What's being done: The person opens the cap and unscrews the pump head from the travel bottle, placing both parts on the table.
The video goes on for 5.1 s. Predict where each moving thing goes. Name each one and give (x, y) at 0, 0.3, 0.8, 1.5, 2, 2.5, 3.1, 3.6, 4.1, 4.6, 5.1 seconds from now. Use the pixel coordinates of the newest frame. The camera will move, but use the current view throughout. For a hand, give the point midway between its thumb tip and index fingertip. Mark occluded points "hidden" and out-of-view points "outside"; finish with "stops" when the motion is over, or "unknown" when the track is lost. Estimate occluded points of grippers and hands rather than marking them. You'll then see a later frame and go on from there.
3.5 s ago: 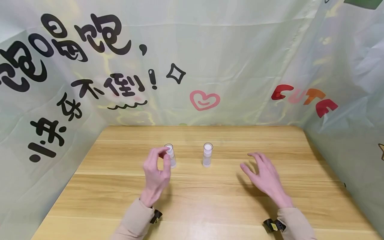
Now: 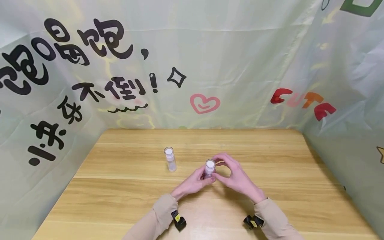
clear plastic cap: (210, 165) (210, 165) (210, 165) (216, 158) (237, 150) (247, 152) (249, 158) (248, 163) stops
right hand: (215, 168) (214, 169) (213, 169) (217, 162) (236, 153) (249, 154) (252, 159) (252, 162) (252, 164) (248, 157) (241, 154)

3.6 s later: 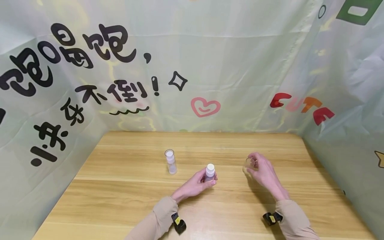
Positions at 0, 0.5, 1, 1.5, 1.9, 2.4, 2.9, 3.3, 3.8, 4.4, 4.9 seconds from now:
right hand: (252, 165) (251, 167) (248, 160) (241, 157) (233, 161) (228, 164) (226, 167) (223, 170) (222, 173) (221, 173) (217, 174)

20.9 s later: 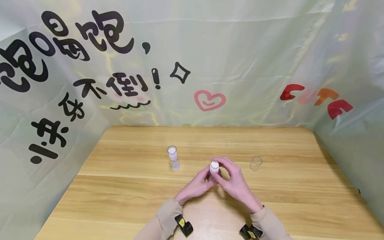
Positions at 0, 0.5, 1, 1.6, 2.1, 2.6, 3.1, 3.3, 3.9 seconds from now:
white pump head: (214, 167) (214, 167) (214, 168) (216, 164) (230, 160) (235, 166) stops
right hand: (215, 168) (214, 169) (213, 168) (216, 165) (230, 159) (235, 165) stops

